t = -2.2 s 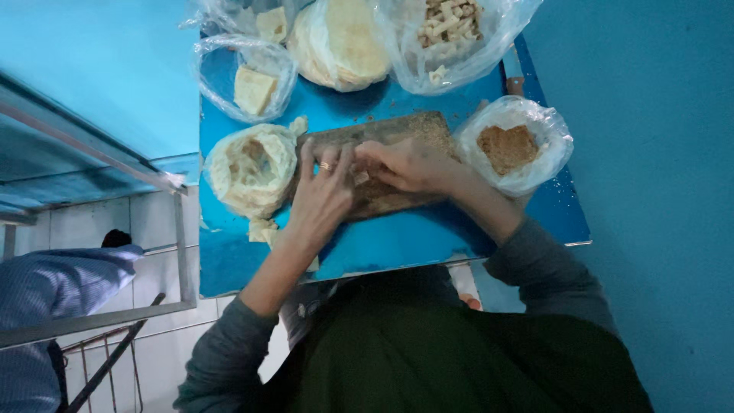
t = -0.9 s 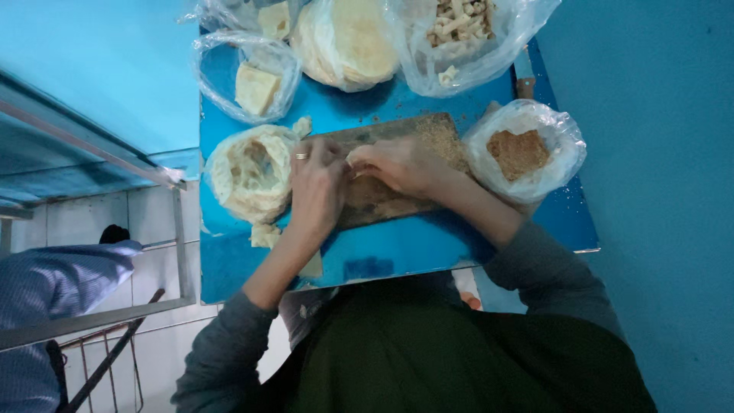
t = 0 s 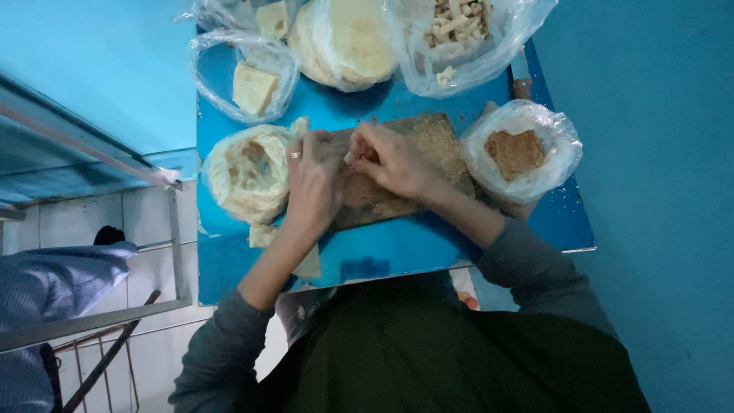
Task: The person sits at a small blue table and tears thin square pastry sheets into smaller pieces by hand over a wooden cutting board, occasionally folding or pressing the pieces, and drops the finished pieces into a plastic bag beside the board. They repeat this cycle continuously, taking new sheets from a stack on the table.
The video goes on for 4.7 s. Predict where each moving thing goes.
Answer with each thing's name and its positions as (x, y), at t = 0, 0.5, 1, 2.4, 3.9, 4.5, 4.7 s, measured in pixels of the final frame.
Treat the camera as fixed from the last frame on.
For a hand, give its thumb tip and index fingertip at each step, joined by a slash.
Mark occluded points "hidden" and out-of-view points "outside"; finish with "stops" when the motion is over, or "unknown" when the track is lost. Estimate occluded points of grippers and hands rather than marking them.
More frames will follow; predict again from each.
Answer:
thin pastry sheet piece: (309, 263) (309, 263) (309, 263) (309, 263) (385, 164) (349, 175) (356, 178)
left hand: (341, 174)/(342, 165) (332, 160)/(335, 129) (254, 244)/(213, 215) (253, 270)/(237, 253) (338, 224)/(323, 194) (326, 191)/(347, 192) (342, 191)/(348, 187)
right hand: (353, 165)/(360, 150) (357, 157)/(356, 148) (345, 137)/(342, 116) (372, 156)/(359, 144) (394, 157)/(385, 126) (357, 182)/(356, 162) (365, 175)/(359, 154)

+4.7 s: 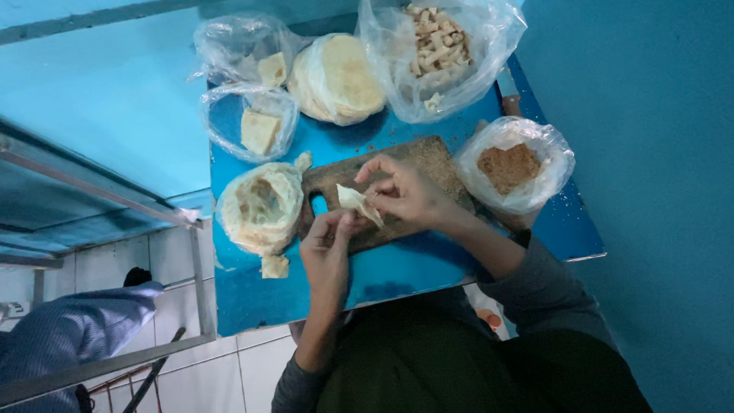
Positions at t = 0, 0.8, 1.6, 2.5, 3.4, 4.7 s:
thin pastry sheet piece: (358, 204) (368, 179) (306, 259) (363, 222) (371, 211) (375, 210)
thin pastry sheet piece: hidden hidden (353, 181) (358, 200) stops
left hand: (348, 218)/(354, 213) (314, 236)/(314, 225) (304, 261)/(312, 247) (360, 230)/(360, 226) (369, 228)/(358, 204) (374, 237)/(368, 209)
right hand: (369, 200)/(362, 181) (386, 164)/(393, 140) (373, 197)/(361, 177) (378, 213)/(371, 181) (385, 177)/(362, 147) (385, 180)/(370, 194)

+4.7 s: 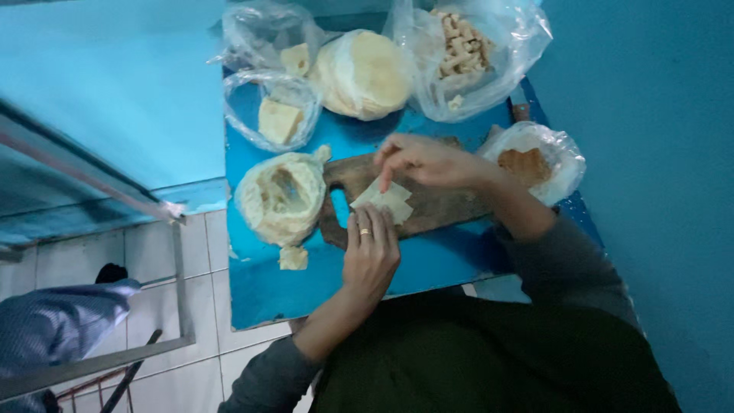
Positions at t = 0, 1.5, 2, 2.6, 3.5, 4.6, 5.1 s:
left hand: (383, 234)/(378, 206) (374, 231)/(370, 210) (360, 228)/(358, 217) (343, 237)/(335, 227) (356, 226)/(346, 225) (370, 226)/(368, 216) (365, 228)/(369, 209)
right hand: (397, 178)/(382, 191) (412, 190)/(398, 161) (516, 167)/(510, 154) (509, 179)/(516, 169) (428, 202)/(413, 186) (398, 208)/(400, 193) (391, 217)/(394, 195)

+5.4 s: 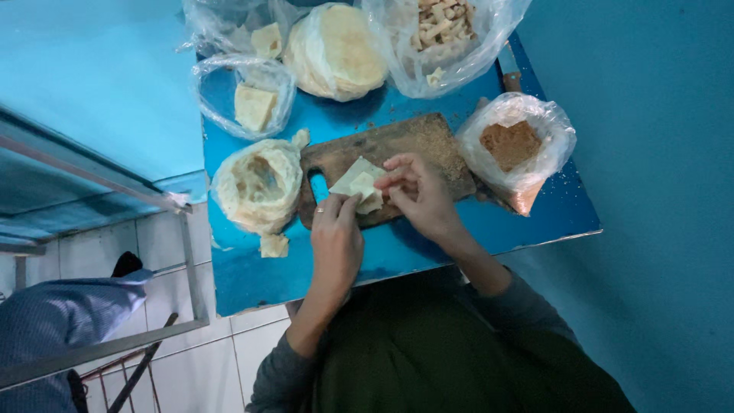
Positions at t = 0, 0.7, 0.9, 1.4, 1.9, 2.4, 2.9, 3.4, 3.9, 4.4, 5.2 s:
thin pastry sheet piece: (366, 194) (362, 194) (358, 192) (362, 191) (360, 186) (360, 186) (356, 183) (359, 184) (359, 181) (355, 172) (470, 48)
left hand: (352, 218)/(359, 195) (354, 217)/(352, 198) (354, 206)/(353, 194) (351, 194)/(352, 188) (350, 188)/(348, 187) (349, 184)/(346, 176) (351, 189)/(349, 181) (354, 184)/(348, 174) (355, 183)/(350, 164) (306, 237)/(282, 211) (335, 225)/(326, 201)
right hand: (391, 190)/(389, 167) (369, 200)/(369, 186) (371, 207)/(366, 189) (365, 187)/(364, 173) (366, 182)/(364, 162) (363, 182)/(366, 171) (367, 188)/(365, 179) (364, 183)/(368, 176) (366, 177)/(367, 172) (364, 165)/(350, 150) (474, 64)/(497, 38)

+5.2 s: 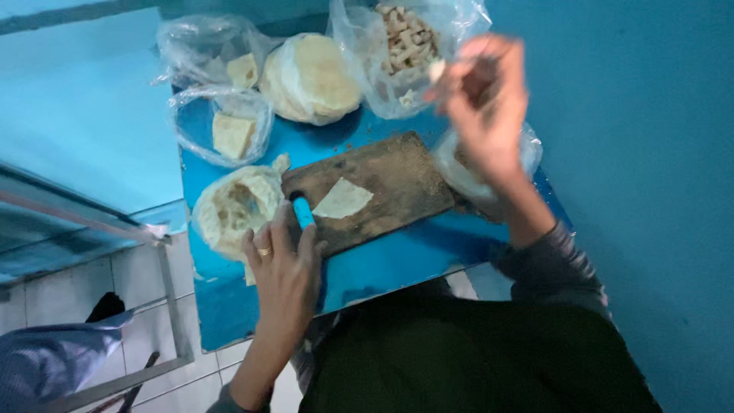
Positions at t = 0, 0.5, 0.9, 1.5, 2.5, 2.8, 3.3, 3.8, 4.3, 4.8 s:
left hand: (320, 246)/(309, 223) (318, 213)/(306, 195) (317, 216)/(306, 200) (316, 208)/(311, 200) (332, 198)/(333, 187) (337, 205)/(336, 191) (335, 210)/(331, 196) (332, 196)/(335, 181) (334, 201)/(334, 195) (330, 202)/(331, 193)
right hand: (442, 85)/(461, 61) (476, 129)/(480, 121) (473, 182)/(475, 169) (349, 201)/(355, 190) (361, 197)/(358, 171) (357, 196)/(354, 170) (356, 209)/(346, 183) (347, 194)/(344, 180) stops

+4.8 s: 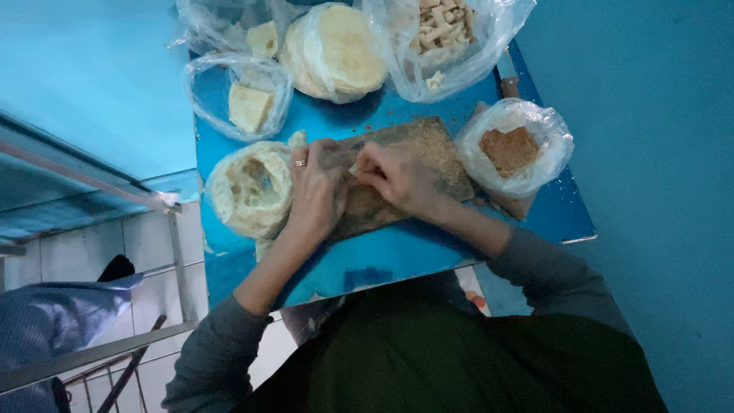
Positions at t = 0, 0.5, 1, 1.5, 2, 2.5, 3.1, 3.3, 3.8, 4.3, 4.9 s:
stack of cut pastry sheets: (249, 108) (249, 108) (249, 108) (249, 108) (249, 108) (249, 108) (249, 108) (249, 108) (243, 110) (256, 86) (418, 129)
left hand: (343, 184)/(346, 175) (347, 173)/(346, 163) (332, 164)/(323, 132) (226, 256)/(194, 236) (242, 268)/(228, 255) (250, 272)/(237, 258) (254, 280)/(244, 267) (252, 283)/(242, 271) (246, 293)/(236, 281) (250, 289)/(240, 277) (259, 256)/(240, 252)
right hand: (358, 178)/(362, 167) (362, 175)/(362, 165) (357, 162)/(355, 150) (365, 143)/(366, 127) (385, 142)/(381, 115) (370, 170)/(363, 159) (466, 39)/(458, 18) (312, 96)/(306, 83) (256, 125)/(226, 79) (258, 92)/(250, 37) (416, 148)/(411, 103)

